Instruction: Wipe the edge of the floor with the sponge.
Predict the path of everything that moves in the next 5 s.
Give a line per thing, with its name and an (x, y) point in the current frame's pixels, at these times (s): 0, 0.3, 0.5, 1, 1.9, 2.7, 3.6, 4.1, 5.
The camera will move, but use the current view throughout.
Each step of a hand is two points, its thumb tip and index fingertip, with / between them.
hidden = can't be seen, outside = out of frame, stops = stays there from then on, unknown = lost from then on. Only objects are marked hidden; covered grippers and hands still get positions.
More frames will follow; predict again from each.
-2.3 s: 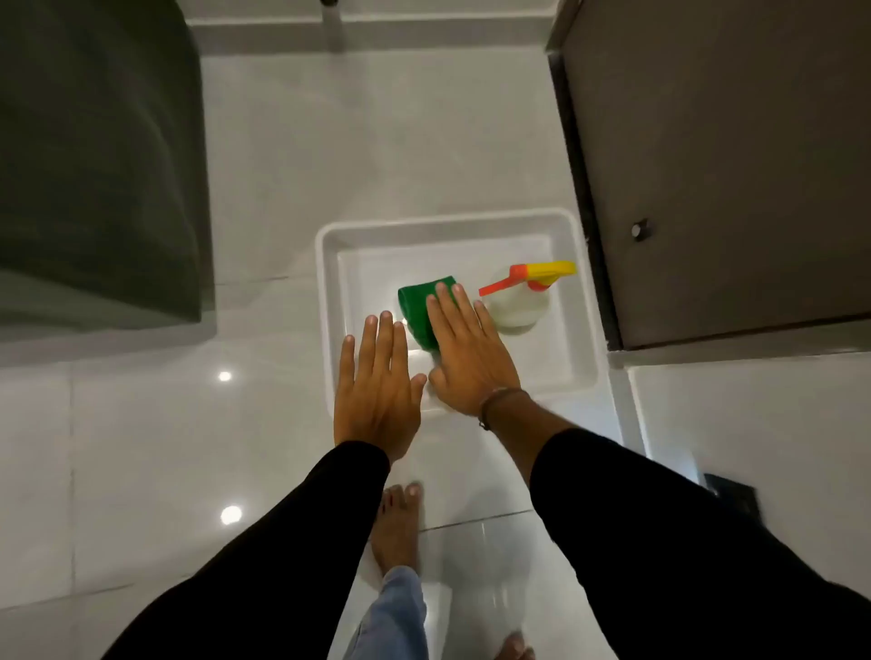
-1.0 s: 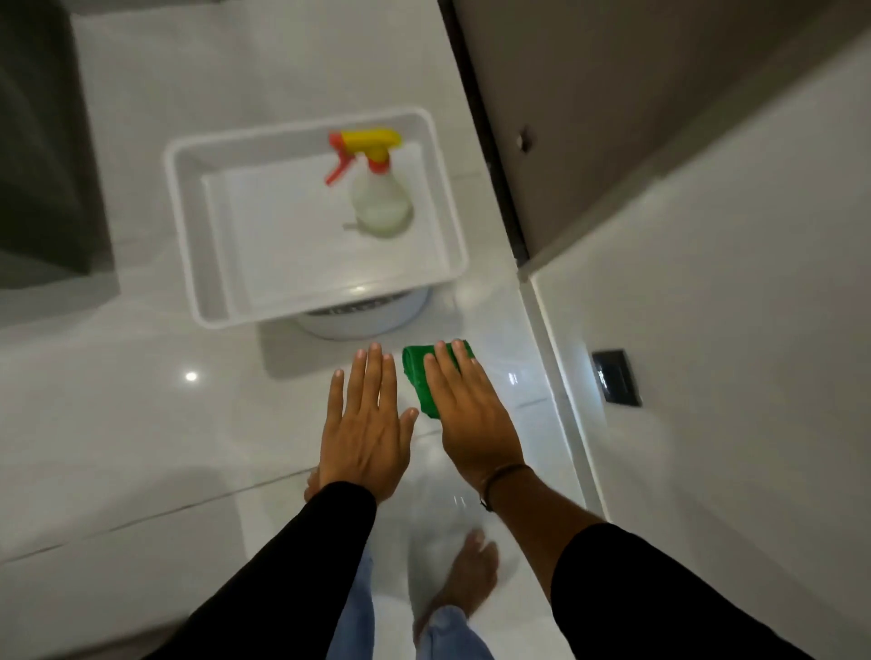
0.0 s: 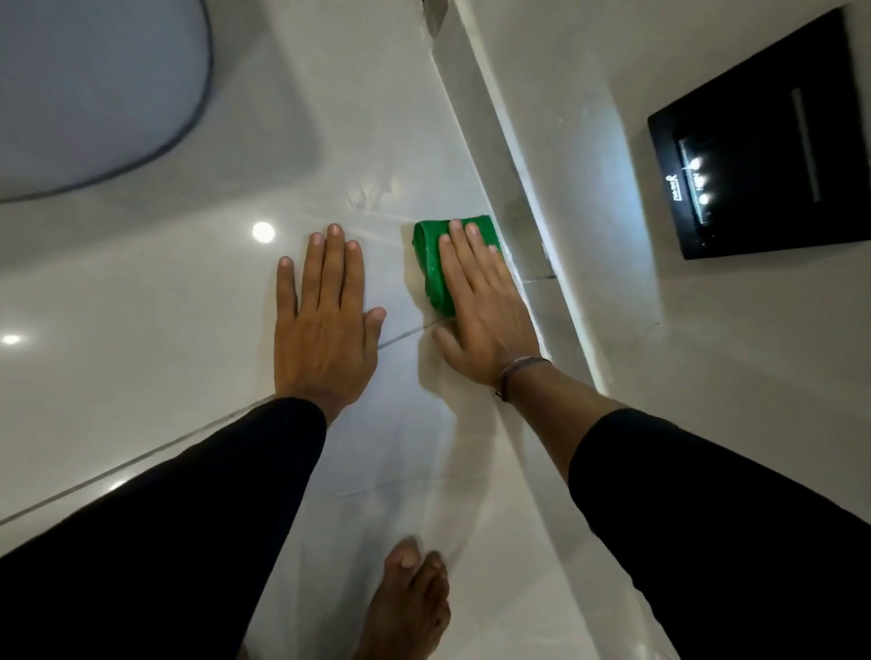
green sponge cloth: (449, 259) (450, 247) (460, 234) (496, 320) (484, 286) (519, 375) (541, 435) (436, 175) (523, 388)
right hand: (448, 316)/(450, 235) (426, 269)/(441, 212) (448, 252)/(453, 199) (486, 348)/(494, 294) (467, 303)/(477, 250) (505, 388)/(514, 337) (515, 442)/(539, 393) (420, 196)/(433, 139) (495, 393)/(508, 343)

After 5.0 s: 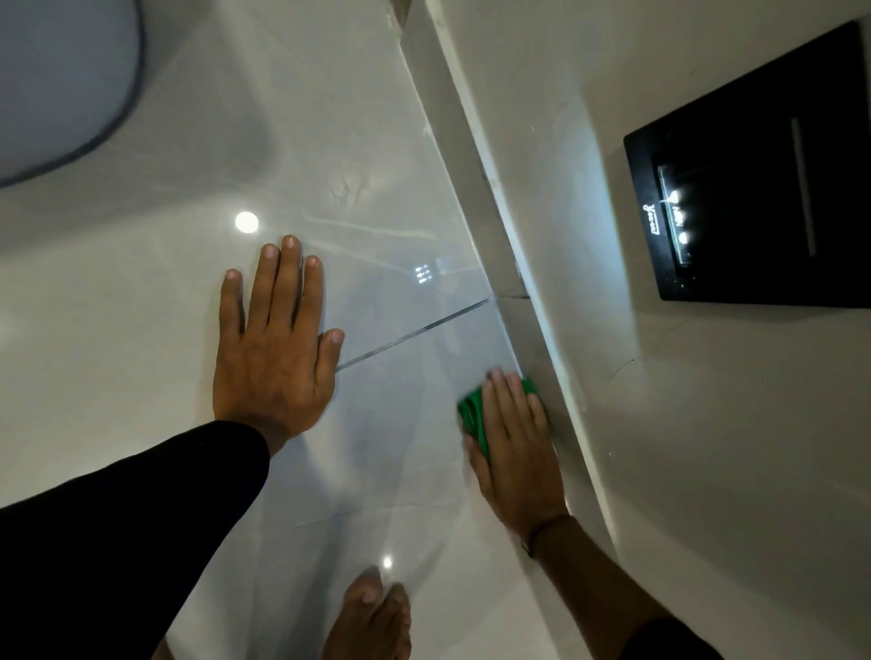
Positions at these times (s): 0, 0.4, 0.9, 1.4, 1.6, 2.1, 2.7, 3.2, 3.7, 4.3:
green sponge cloth: (495, 414) (382, 138) (389, 151) (502, 437) (457, 326) (515, 468) (477, 370) (473, 354) (470, 352) (441, 279)
right hand: (465, 418)/(481, 365) (365, 156)/(378, 87) (379, 184)/(386, 110) (476, 447)/(494, 393) (432, 329)/(447, 270) (492, 481)/(513, 431) (467, 396)/(486, 342) (460, 379)/(481, 324) (450, 375)/(468, 319) (430, 306)/(447, 241)

